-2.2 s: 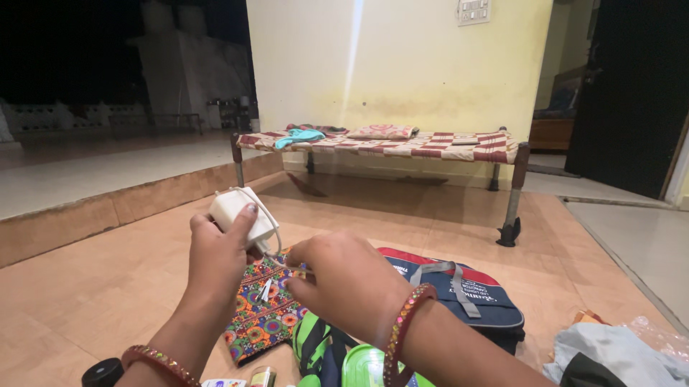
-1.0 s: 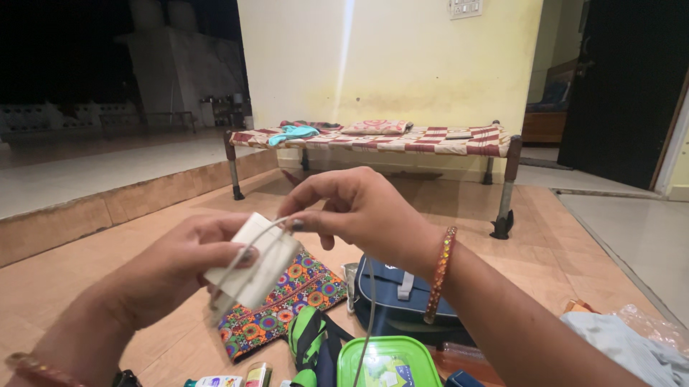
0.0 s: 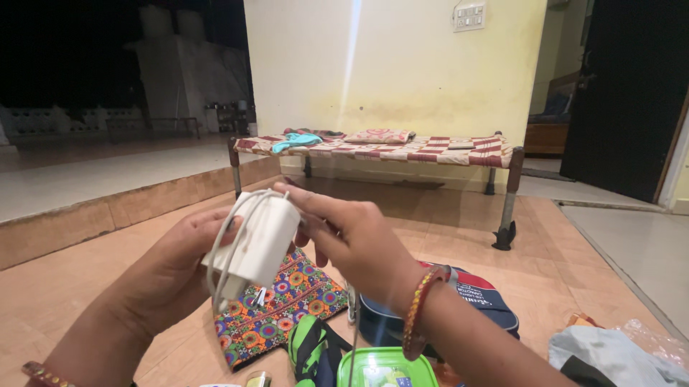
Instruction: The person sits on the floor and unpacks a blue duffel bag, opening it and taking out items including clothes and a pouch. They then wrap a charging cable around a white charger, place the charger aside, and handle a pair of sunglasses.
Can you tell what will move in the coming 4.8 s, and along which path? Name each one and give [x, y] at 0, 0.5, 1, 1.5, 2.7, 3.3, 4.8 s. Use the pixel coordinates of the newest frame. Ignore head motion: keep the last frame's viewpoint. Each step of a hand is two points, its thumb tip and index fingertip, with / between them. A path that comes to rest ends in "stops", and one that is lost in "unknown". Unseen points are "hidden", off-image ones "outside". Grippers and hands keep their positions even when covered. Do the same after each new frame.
white charger with cable: [254, 239] [253, 197] [263, 209] [296, 275] [283, 182] [236, 167] [307, 260]
left hand: [236, 216]/[279, 210] [239, 183]/[257, 188] [265, 205]/[264, 202] [316, 270]/[324, 267] [254, 173]/[291, 164] [226, 157]/[225, 150] [322, 269]/[335, 234]
right hand: [303, 226]/[282, 186] [276, 255]/[283, 216] [293, 268]/[298, 252] [313, 300]/[322, 282] [334, 176]/[316, 134] [294, 230]/[283, 207] [333, 247]/[326, 236]

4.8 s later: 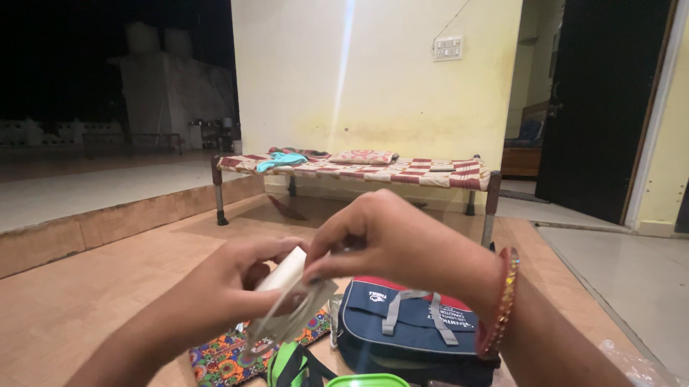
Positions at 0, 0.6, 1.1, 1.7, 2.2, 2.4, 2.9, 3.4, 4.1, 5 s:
white charger with cable: [289, 293] [278, 289] [297, 285] [271, 297] [282, 309] [283, 309] [283, 313] [291, 321] [295, 324] [276, 308]
left hand: [303, 303]/[318, 264] [261, 274]/[311, 256] [268, 269]/[308, 251] [243, 288]/[286, 264] [245, 281]/[279, 268] [245, 283]/[280, 272] [239, 285]/[282, 278] [258, 291]/[294, 280] [265, 289]/[301, 287] [254, 296]/[276, 281]
right hand: [315, 282]/[309, 269] [323, 232]/[312, 229] [325, 223]/[315, 216] [320, 290]/[315, 270] [325, 320]/[318, 305] [323, 321]/[319, 302] [318, 319]/[312, 298] [337, 308]/[327, 293] [360, 263]/[356, 254] [394, 271]/[382, 232]

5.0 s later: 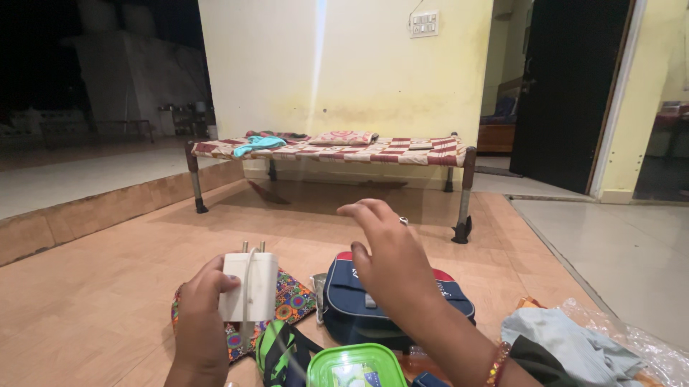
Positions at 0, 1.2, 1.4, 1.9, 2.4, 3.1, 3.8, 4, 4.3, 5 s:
white charger with cable: [249, 287] [277, 261] [275, 255] [266, 240] [265, 249] [267, 273] [254, 269] [243, 267] [238, 263] [252, 251]
left hand: [227, 277]/[249, 262] [250, 252]/[277, 237] [246, 248]/[272, 240] [250, 238]/[256, 234] [250, 242]/[258, 237] [260, 261]/[270, 256] [251, 262]/[241, 246] [238, 257]/[227, 249] [230, 253]/[222, 250] [257, 258]/[232, 239]
right hand: [356, 246]/[344, 211] [295, 299]/[294, 225] [304, 278]/[299, 222] [291, 285]/[287, 279] [286, 298]/[298, 294] [344, 240]/[343, 236] [315, 294]/[318, 282] [315, 322]/[312, 304] [295, 310]/[294, 302] [304, 278]/[312, 283]

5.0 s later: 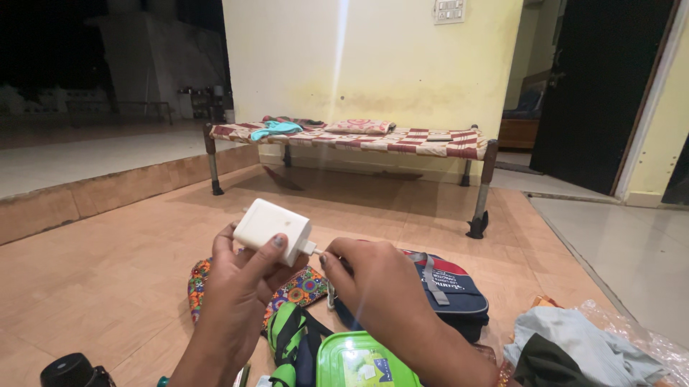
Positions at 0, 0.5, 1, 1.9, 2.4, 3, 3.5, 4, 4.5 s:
white charger with cable: [271, 231] [279, 236] [286, 239] [271, 241] [325, 299] [305, 297] [280, 258] [258, 250] [290, 248]
left hand: [276, 238]/[251, 218] [281, 243]/[259, 223] [292, 249]/[260, 222] [275, 253]/[257, 207] [308, 290]/[334, 250] [285, 261]/[327, 247] [252, 229]/[276, 230] [239, 224]/[243, 228] [292, 229]/[273, 219]
right hand: [323, 260]/[331, 266] [320, 271]/[331, 275] [324, 282]/[331, 284] [349, 302]/[341, 282] [349, 268]/[341, 260] [347, 249]/[339, 245] [308, 284]/[294, 236] [292, 301]/[284, 287] [312, 287]/[309, 298]

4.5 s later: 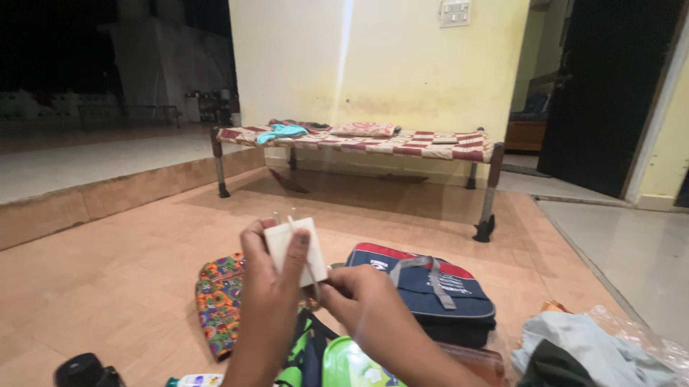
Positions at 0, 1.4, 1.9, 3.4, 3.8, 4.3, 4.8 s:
white charger with cable: [296, 253] [247, 266] [257, 267] [319, 301] [299, 286] [292, 288] [278, 269]
left hand: [298, 234]/[280, 224] [241, 238]/[244, 251] [277, 243]/[244, 253] [302, 261]/[332, 277] [268, 244]/[306, 240] [265, 242]/[299, 234] [245, 239]/[286, 238]
right hand: [317, 292]/[315, 302] [301, 344]/[301, 323] [301, 347]/[315, 342] [358, 251]/[350, 246] [338, 254]/[322, 233] [335, 248]/[319, 230] [311, 288]/[306, 236]

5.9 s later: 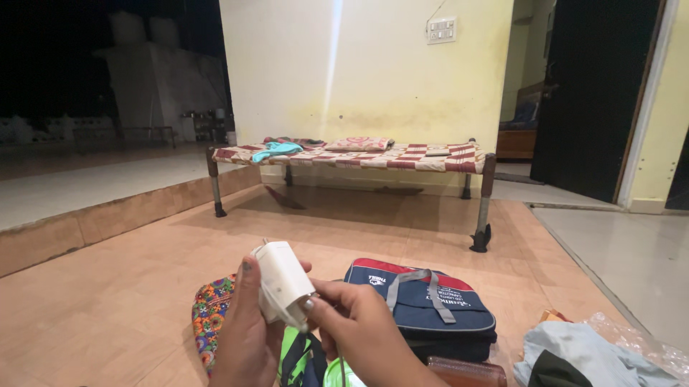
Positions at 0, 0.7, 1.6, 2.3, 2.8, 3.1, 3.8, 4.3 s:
white charger with cable: [281, 279] [288, 275] [290, 277] [293, 277] [314, 308] [314, 309] [313, 309] [319, 319]
left hand: [241, 261]/[284, 254] [308, 283]/[272, 239] [317, 285]/[264, 244] [320, 286]/[269, 241] [328, 324]/[307, 276] [328, 304]/[319, 280] [330, 300]/[334, 285] [321, 302]/[340, 289]
right hand: [308, 306]/[296, 295] [319, 303]/[311, 309] [313, 313]/[317, 341] [326, 339]/[321, 339] [342, 330]/[341, 321] [340, 316]/[339, 305] [334, 292]/[336, 280] [344, 276]/[341, 267]

